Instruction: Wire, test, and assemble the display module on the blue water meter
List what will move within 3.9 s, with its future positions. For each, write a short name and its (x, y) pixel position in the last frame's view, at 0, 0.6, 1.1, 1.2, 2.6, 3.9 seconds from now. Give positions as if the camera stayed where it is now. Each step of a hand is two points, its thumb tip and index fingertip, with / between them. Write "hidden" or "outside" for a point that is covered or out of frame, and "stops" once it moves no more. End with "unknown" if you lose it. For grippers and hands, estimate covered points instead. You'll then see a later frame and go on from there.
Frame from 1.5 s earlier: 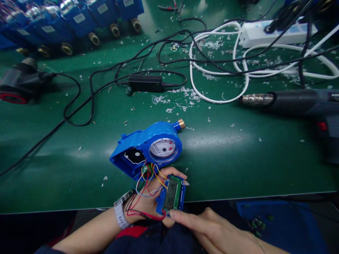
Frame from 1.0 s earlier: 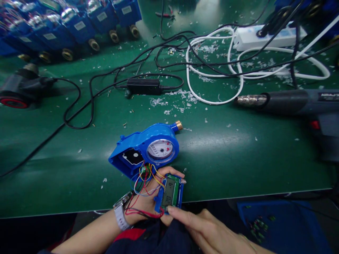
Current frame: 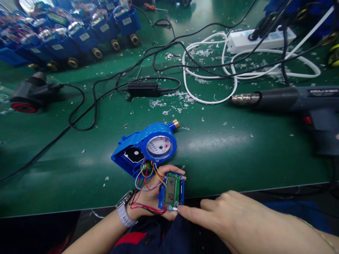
left hand: (163, 190)/(175, 171) (173, 220)/(175, 167) (168, 218)/(174, 168) (168, 217)/(174, 166) (141, 181)/(168, 171) (141, 179)/(168, 172)
right hand: (226, 222)/(179, 213) (201, 221)/(166, 205) (191, 222)/(165, 207) (192, 219)/(165, 205) (177, 219)/(159, 199) (184, 217)/(160, 197)

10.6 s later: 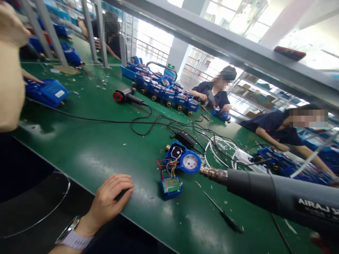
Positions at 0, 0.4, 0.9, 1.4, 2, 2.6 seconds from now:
LCD display module in blue holder: (171, 187) (171, 187) (172, 189) (173, 189) (181, 192) (182, 203)
gray heat gun with metal nozzle: hidden hidden (290, 235) (286, 226) (286, 226) hidden
dark-handled screwdriver: (224, 214) (224, 214) (224, 214) (223, 209) (190, 205) (191, 218)
left hand: (130, 188)/(132, 188) (151, 192)/(153, 175) (165, 188)/(168, 175) (166, 198)/(171, 179) (177, 202)/(180, 183) (183, 221)/(191, 191)

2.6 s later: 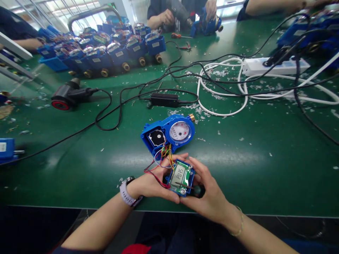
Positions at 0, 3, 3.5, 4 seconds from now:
LCD display module in blue holder: (181, 177) (174, 188) stops
dark-handled screwdriver: (195, 189) hidden hidden (190, 214)
left hand: (182, 203)/(187, 159) (178, 207)/(181, 172) (169, 184)/(179, 173) (172, 183)/(180, 173)

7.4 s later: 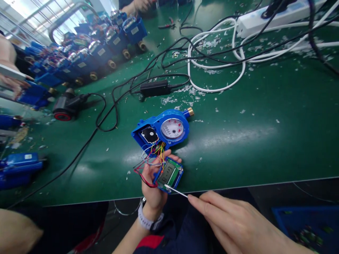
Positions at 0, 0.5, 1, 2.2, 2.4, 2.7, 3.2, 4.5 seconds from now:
left hand: (146, 160)/(169, 152) (154, 163)/(176, 154) (157, 163)/(179, 157) (156, 166)/(177, 156) (156, 164)/(175, 155) (156, 162)/(173, 153) (155, 164)/(174, 154) (153, 163)/(172, 154)
right hand: (202, 213)/(187, 195) (221, 219)/(192, 200) (224, 221)/(192, 201) (211, 219)/(185, 200) (209, 219)/(184, 199) (206, 214)/(182, 197) (196, 203)/(172, 181) (201, 209)/(173, 192)

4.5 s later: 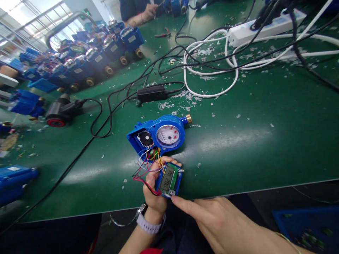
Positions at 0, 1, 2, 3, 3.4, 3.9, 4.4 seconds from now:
right hand: (201, 218)/(172, 201) (225, 214)/(195, 206) unknown

